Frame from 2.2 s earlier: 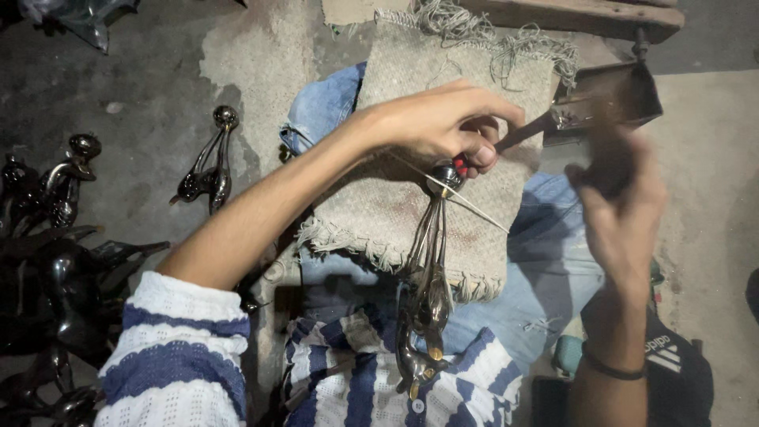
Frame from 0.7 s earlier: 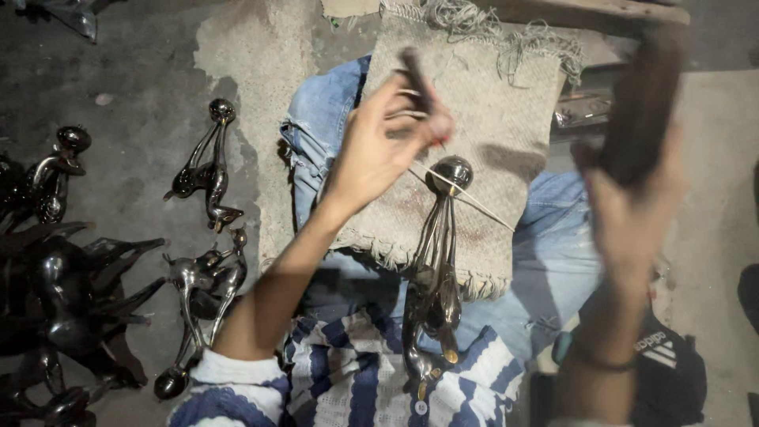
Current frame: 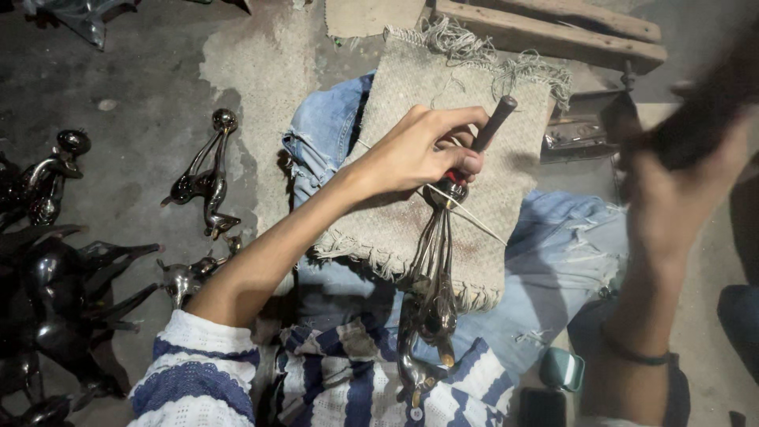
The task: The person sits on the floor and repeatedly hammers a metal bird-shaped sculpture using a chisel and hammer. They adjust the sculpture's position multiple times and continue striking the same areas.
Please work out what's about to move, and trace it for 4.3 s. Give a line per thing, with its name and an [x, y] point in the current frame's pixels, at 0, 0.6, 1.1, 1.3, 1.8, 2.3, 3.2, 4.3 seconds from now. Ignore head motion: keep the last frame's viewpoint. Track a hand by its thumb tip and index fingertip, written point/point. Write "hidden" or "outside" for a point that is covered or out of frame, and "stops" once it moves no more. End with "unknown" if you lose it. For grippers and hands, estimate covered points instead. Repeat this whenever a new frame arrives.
dark metal chisel: [486, 134] [501, 158] [492, 146] [505, 158] [501, 171] [468, 153] [432, 139] [379, 200]
wooden mallet stick: [700, 109] [576, 150] [643, 163] [641, 153] [584, 149] [562, 89] [497, 14] [591, 220]
left hand: [474, 157]/[484, 141] [481, 179]/[491, 169] [475, 165]/[489, 160] [480, 174]/[503, 173] [472, 177]/[503, 170] [457, 170]/[470, 165] [432, 159]/[436, 150] [404, 214]/[397, 202]
right hand: [632, 142]/[660, 127] [583, 188]/[602, 126] [591, 207]/[641, 155] [620, 193]/[643, 167] [596, 166]/[615, 99] [557, 133]/[559, 53] [540, 64]/[513, 9] [547, 233]/[568, 225]

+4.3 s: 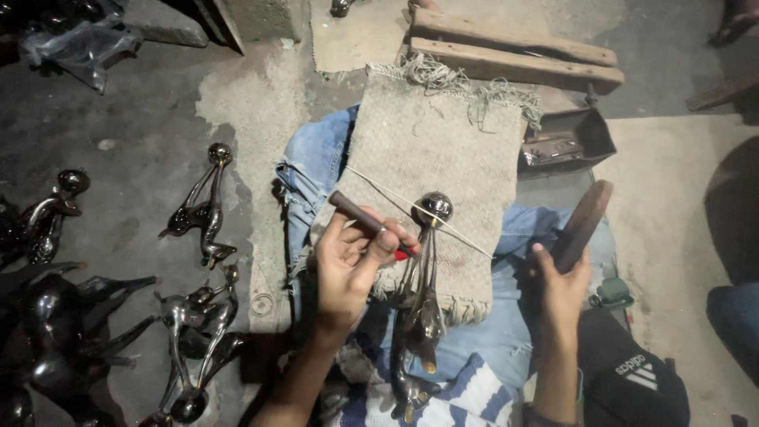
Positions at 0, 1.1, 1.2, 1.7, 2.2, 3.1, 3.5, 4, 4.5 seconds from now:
dark metal chisel: [370, 222] [399, 172] [400, 173] [404, 189] [453, 171] [484, 189] [490, 205] [493, 187] [488, 188]
wooden mallet stick: [579, 231] [593, 240] [588, 234] [469, 280] [615, 174] [637, 159] [644, 185] [592, 184] [567, 180]
shiny dark metal sculpture with ball base: [421, 305] [421, 305] [421, 305] [425, 307] [435, 312] stops
left hand: [394, 235]/[387, 224] [416, 194]/[411, 178] [413, 194]/[411, 179] [401, 213]/[404, 189] [459, 193]/[463, 177] [447, 197]/[481, 177] [446, 204]/[489, 194] [468, 199]/[498, 190] [465, 196]/[491, 190]
right hand: [538, 247]/[558, 238] [534, 245]/[558, 229] [525, 248]/[546, 226] [455, 319]/[452, 262] [551, 207]/[588, 178] [583, 190]/[596, 133] [586, 209]/[596, 171] [576, 214]/[593, 166] [592, 196]/[613, 151]

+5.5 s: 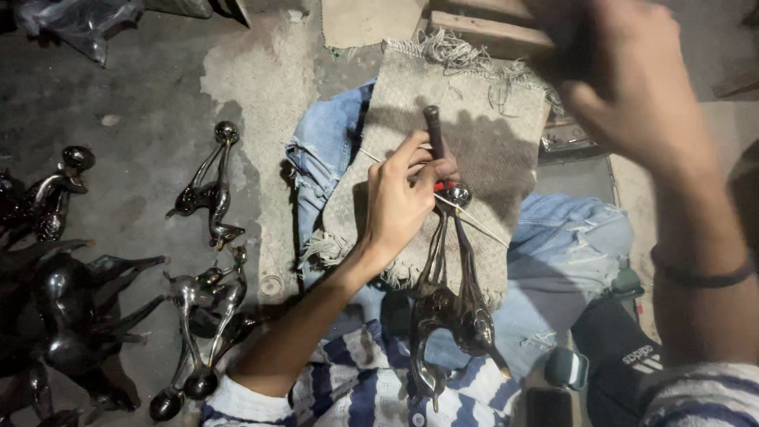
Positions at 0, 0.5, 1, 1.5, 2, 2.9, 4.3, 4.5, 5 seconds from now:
dark metal chisel: [438, 145] [423, 146] [414, 132] [446, 154] [475, 175] [499, 168] [474, 160] [475, 161] [481, 168]
wooden mallet stick: [563, 36] [544, 51] [392, 301] [625, 219] [595, 175] [609, 133] [535, 125] [538, 130] [559, 125]
shiny dark metal sculpture with ball base: [451, 299] [451, 299] [403, 314] [413, 311] stops
left hand: [445, 162]/[445, 151] [435, 162]/[429, 160] [432, 157]/[425, 141] [467, 177]/[461, 173] [469, 197]/[479, 183] [494, 187]/[506, 154] [480, 179]/[479, 153] [480, 182]/[479, 152] [479, 193]/[482, 170]
right hand: [534, 73]/[546, 33] [536, 100]/[555, 38] [420, 340]/[411, 285] [557, 242]/[583, 219] [550, 201]/[566, 193] [568, 174]/[580, 141] [559, 155]/[543, 96] [561, 161]/[546, 106] [553, 173]/[556, 113]

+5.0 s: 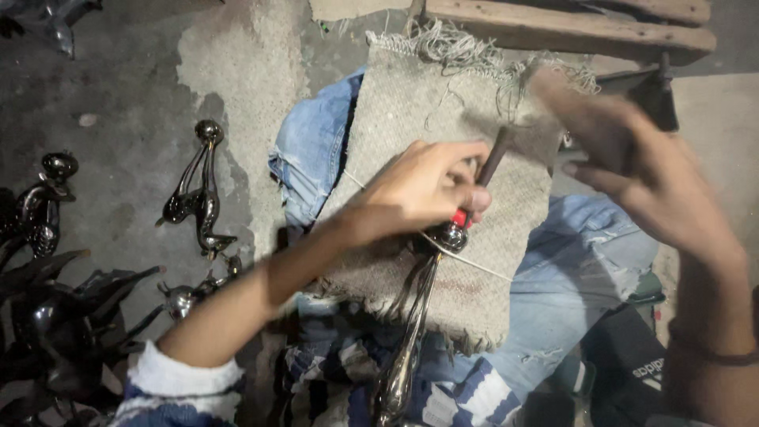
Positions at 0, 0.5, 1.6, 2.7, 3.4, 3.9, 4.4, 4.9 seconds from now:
dark metal chisel: [489, 170] [506, 181] [472, 166] [444, 167] [466, 166] [478, 167] [481, 170] [459, 166]
wooden mallet stick: [584, 119] [627, 139] [609, 54] [532, 40] [552, 54] [575, 76] [562, 131] [515, 93]
left hand: [485, 201]/[491, 170] [494, 202]/[512, 183] [473, 192]/[477, 179] [460, 186]/[449, 178] [469, 187]/[465, 178] [477, 187]/[483, 177] [476, 190]/[484, 180] [464, 185]/[462, 176]
right hand: [573, 174]/[582, 104] [577, 190]/[609, 130] [569, 137]/[583, 64] [523, 109]/[545, 17] [565, 137]/[549, 67] [569, 139]/[584, 64] [556, 162]/[570, 99] [542, 134]/[514, 68]

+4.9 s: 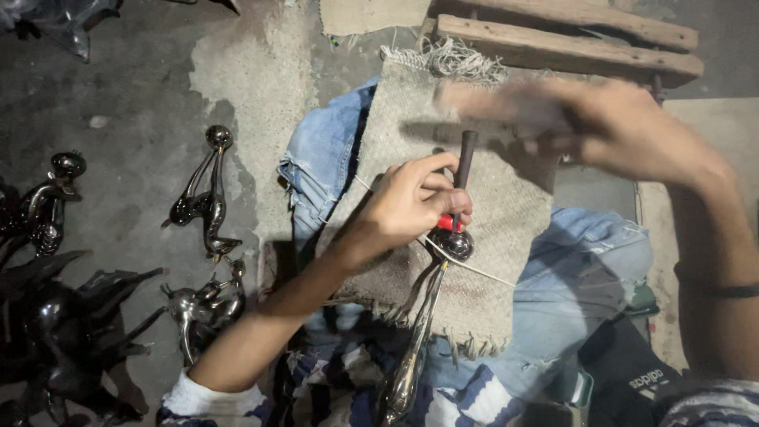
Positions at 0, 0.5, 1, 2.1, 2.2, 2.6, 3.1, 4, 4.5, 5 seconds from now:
dark metal chisel: [463, 177] [455, 180] [450, 181] [460, 184] [457, 177] [452, 177] [458, 178] [478, 180] [475, 179] [459, 180]
wooden mallet stick: [516, 109] [509, 53] [516, 95] [641, 206] [639, 193] [640, 98] [515, 113] [573, 130] [570, 96] [512, 120]
left hand: [467, 195]/[465, 187] [462, 198]/[458, 191] [453, 196]/[457, 192] [466, 215]/[464, 196] [467, 207]/[460, 184] [467, 203]/[457, 186] [477, 197]/[463, 173] [475, 201]/[485, 184] [475, 201]/[485, 185] [468, 192]/[462, 162]
right hand: [541, 149]/[516, 85] [516, 127]/[503, 54] [520, 120]/[511, 45] [593, 219]/[622, 203] [586, 207]/[614, 192] [575, 151]/[609, 112] [542, 129]/[542, 72] [559, 183]/[584, 121] [546, 166]/[553, 94] [556, 146]/[523, 87]

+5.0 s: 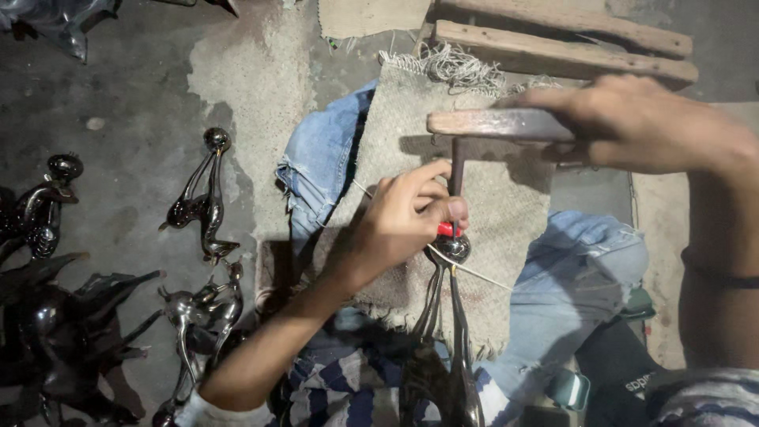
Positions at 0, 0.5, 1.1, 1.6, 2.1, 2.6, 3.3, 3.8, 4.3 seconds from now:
dark metal chisel: [457, 184] [451, 190] [440, 183] [460, 182] [472, 183] [462, 183] [447, 185] [439, 193] [435, 194]
wooden mallet stick: [510, 125] [509, 135] [545, 49] [525, 66] [604, 77] [539, 95] [504, 126] [498, 47] [499, 58]
left hand: [466, 196]/[460, 166] [458, 207]/[451, 189] [453, 199]/[446, 194] [464, 200]/[461, 196] [473, 201]/[483, 189] [466, 202]/[464, 199] [450, 205]/[454, 202] [437, 201]/[441, 213] [446, 205]/[439, 207]
right hand: [553, 150]/[520, 92] [540, 143]/[528, 109] [527, 112]/[533, 25] [541, 139]/[515, 87] [553, 109]/[592, 35] [541, 148]/[534, 68] [542, 152]/[497, 92] [518, 117]/[481, 34] [529, 112]/[521, 39]

